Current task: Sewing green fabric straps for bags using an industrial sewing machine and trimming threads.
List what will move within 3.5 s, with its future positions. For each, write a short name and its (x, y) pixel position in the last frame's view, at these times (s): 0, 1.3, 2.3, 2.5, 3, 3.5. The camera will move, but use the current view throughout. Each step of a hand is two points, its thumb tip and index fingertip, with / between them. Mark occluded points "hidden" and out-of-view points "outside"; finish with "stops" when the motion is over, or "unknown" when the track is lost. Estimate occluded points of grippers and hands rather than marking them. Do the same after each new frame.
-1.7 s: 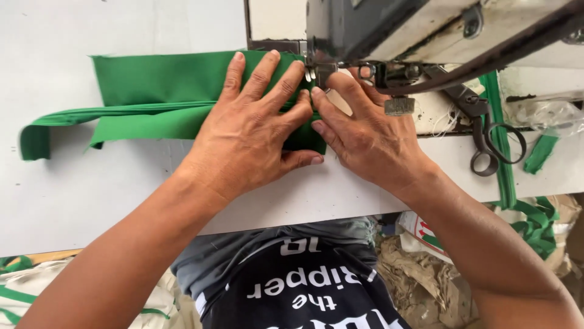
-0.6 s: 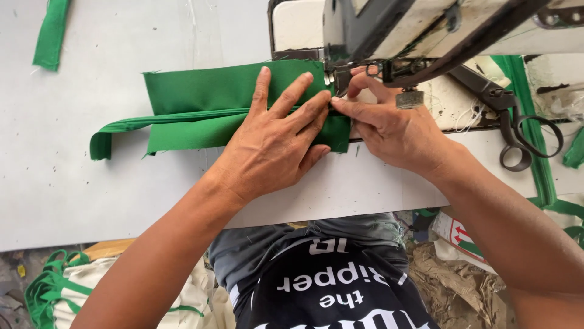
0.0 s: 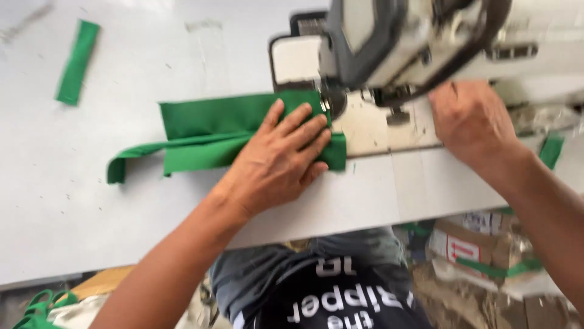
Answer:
large black scissors: hidden (394, 204) (389, 211) (433, 175) (449, 140) (449, 140)
right hand: (447, 102)/(447, 110) (346, 151)/(358, 170) (348, 152)/(365, 173) (414, 123)/(426, 146) (351, 150)/(346, 128) (327, 159)/(333, 127)

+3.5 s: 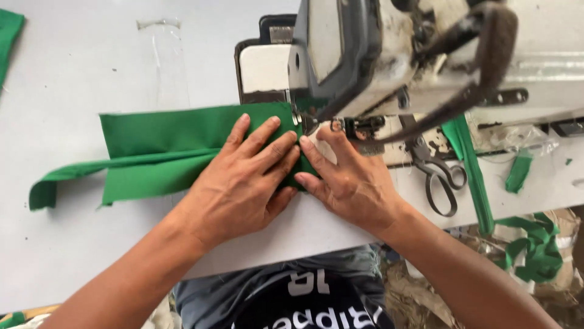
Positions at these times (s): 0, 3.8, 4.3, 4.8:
green fabric panel with zipper: (208, 154) (230, 133) (217, 128) (214, 130)
left hand: (295, 190)/(298, 152) (319, 187)/(315, 137) (313, 179)/(305, 124) (312, 180)/(305, 124)

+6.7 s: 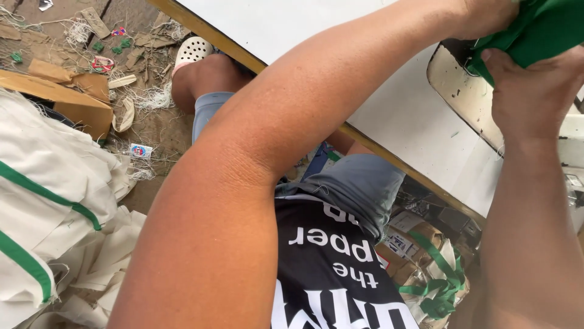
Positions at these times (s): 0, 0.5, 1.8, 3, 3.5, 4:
green fabric panel with zipper: (538, 32) (538, 24) (464, 110) (454, 114) (460, 105) (460, 103)
left hand: (491, 58)/(497, 36) (477, 45)/(512, 2) (472, 76)/(475, 69) (443, 86)/(485, 71) (435, 68)/(486, 67) (447, 74)/(475, 70)
right hand: (487, 46)/(514, 53) (525, 41)/(526, 44) (474, 109)/(475, 86) (476, 97)/(477, 81) (494, 90)/(486, 72) (491, 95)/(490, 71)

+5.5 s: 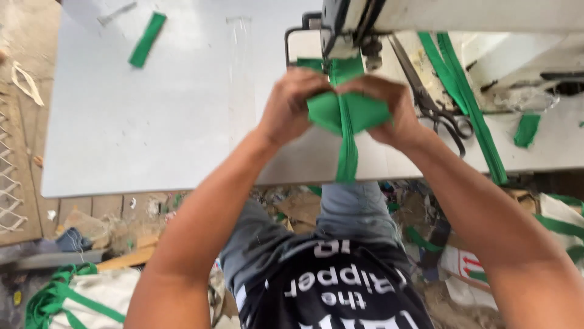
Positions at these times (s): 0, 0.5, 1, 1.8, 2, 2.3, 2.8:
green fabric panel with zipper: (343, 99) (336, 126) (334, 124) (329, 97) (332, 100) (342, 93) (334, 90)
left hand: (325, 103)/(335, 98) (315, 153)/(337, 131) (326, 160)/(332, 139) (316, 139)/(328, 122) (314, 155)/(332, 115) (339, 105)/(343, 101) (343, 108)/(344, 96)
right hand: (351, 107)/(340, 98) (347, 141)/(341, 134) (349, 143)/(340, 136) (343, 131)/(334, 129) (355, 126)/(339, 115) (354, 110)/(357, 100) (362, 109)/(364, 98)

